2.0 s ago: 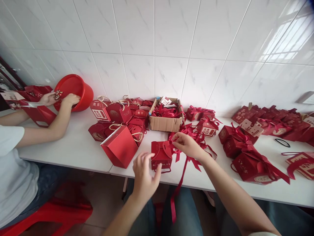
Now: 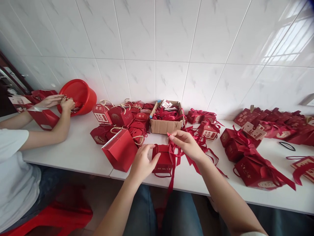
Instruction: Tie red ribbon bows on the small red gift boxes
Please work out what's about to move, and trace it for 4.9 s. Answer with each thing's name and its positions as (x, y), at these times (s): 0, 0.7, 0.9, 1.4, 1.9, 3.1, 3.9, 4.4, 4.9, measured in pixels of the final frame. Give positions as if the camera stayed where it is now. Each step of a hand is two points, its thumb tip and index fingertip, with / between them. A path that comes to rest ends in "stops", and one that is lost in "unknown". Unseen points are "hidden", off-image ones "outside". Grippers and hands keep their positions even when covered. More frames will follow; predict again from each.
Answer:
red satin ribbon: (173, 167) (174, 174) (173, 172) (174, 174) (171, 160) (174, 163) (174, 158) (173, 156) (171, 156)
left hand: (158, 152)/(156, 146) (149, 153)/(146, 150) (150, 153)/(146, 150) (150, 149)/(150, 153) (137, 172)/(136, 176) (159, 154)/(154, 157) (159, 155)/(152, 158) (158, 152)/(152, 158) (155, 153)/(152, 161)
right hand: (170, 136)/(170, 141) (156, 149)/(158, 154) (154, 148)/(156, 155) (152, 148)/(152, 152) (176, 159)/(175, 157) (171, 154)/(176, 155) (180, 159)/(183, 161) (176, 150)/(176, 153) (174, 154)/(177, 161)

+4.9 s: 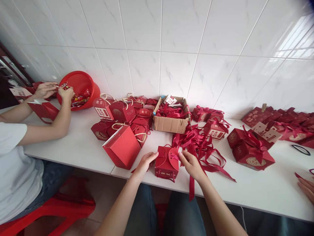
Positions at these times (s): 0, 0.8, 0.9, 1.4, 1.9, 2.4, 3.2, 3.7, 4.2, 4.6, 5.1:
red satin ribbon: (176, 157) (173, 156) (172, 155) (172, 154) (173, 156) (175, 152) (177, 147) (178, 126) (181, 132) (185, 132) (179, 140)
left hand: (158, 153)/(155, 162) (154, 168)/(158, 168) (153, 164)/(156, 160) (143, 139)/(146, 129) (152, 126)/(159, 119) (162, 122)/(173, 118) (171, 125)/(182, 129) (180, 124)/(191, 128) (179, 128)/(188, 125) (184, 135)/(185, 126) (162, 147)/(167, 151)
right hand: (178, 154)/(182, 162) (181, 169)/(175, 169) (182, 167)/(174, 167) (191, 149)/(186, 146) (199, 133)/(192, 128) (195, 124)/(184, 123) (193, 116)/(184, 115) (196, 118)/(186, 105) (171, 136)/(173, 127) (176, 132)/(173, 138) (177, 139)/(177, 147)

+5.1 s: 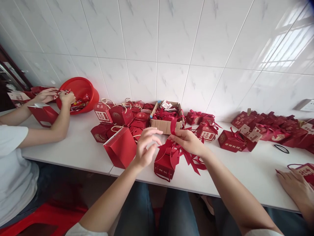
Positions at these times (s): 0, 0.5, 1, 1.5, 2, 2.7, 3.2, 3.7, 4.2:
small red gift box with red cord handles: (165, 163) (165, 163) (165, 163) (165, 163) (165, 163) (167, 167) (168, 170) (169, 171) (167, 168)
red satin ribbon: (172, 138) (169, 140) (170, 144) (167, 154) (166, 156) (170, 153) (171, 157) (169, 157) (168, 159)
left hand: (157, 143)/(161, 147) (170, 130)/(173, 133) (159, 133)/(159, 136) (148, 152)/(146, 156) (157, 149)/(152, 158) (167, 155)/(170, 149) (165, 155)/(172, 156) (165, 155)/(168, 156) (153, 159)/(155, 161)
right hand: (170, 136)/(171, 144) (175, 143)/(163, 140) (183, 152)/(175, 150) (200, 160)/(195, 173) (180, 156)/(181, 157) (169, 154)/(171, 159) (172, 160)/(175, 162) (171, 159)/(172, 161) (180, 161)/(180, 162)

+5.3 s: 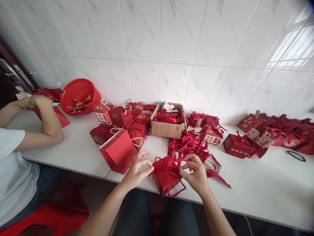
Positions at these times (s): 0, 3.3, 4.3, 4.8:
small red gift box with red cord handles: (166, 176) (256, 171) stops
red satin ribbon: (166, 165) (261, 162) stops
small red gift box with cream cord handles: (121, 117) (161, 158) (160, 154) (160, 154)
red satin ribbon: hidden hidden (201, 174) (234, 178)
left hand: (153, 166)/(151, 170) (162, 170)/(151, 151) (158, 164)/(148, 145) (157, 163)/(147, 146)
right hand: (180, 166)/(183, 171) (260, 187)/(265, 181) (199, 178)/(201, 178) (252, 189)/(247, 188)

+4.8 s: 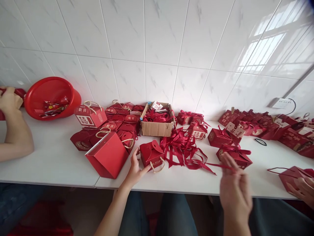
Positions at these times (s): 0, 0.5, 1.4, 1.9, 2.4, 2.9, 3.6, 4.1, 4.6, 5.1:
small red gift box with cream cord handles: (152, 155) (156, 159) (157, 163) stops
red satin ribbon: (218, 166) (195, 160) (164, 152) (164, 150) (175, 174) (157, 154) (150, 153) (160, 154) (164, 155) (167, 158)
left hand: (150, 164)/(139, 147) (151, 169)/(143, 149) (154, 161)/(161, 150) (157, 153)/(159, 154) (154, 157)/(154, 149) (142, 156)/(138, 151) (143, 151)/(143, 154) (141, 162)/(140, 165) (151, 152)/(148, 156) (145, 162)/(139, 171)

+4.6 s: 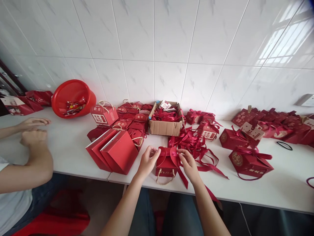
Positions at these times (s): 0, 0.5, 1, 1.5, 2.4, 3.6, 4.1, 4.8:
red satin ribbon: (173, 153) (175, 157) (175, 158) (172, 154) (169, 157) (168, 134) (165, 139) (169, 146)
left hand: (159, 150)/(157, 153) (153, 159)/(148, 167) (153, 157)/(151, 158) (157, 156)/(152, 164) (153, 172)/(156, 177) (171, 130)/(176, 128) (163, 121)/(166, 114) (166, 154)/(170, 142)
right hand: (180, 154)/(178, 152) (181, 157)/(179, 161) (181, 157)/(182, 161) (187, 152)/(185, 154) (184, 167)/(180, 175) (170, 136)/(169, 141) (168, 131)/(163, 141) (172, 129)/(165, 135)

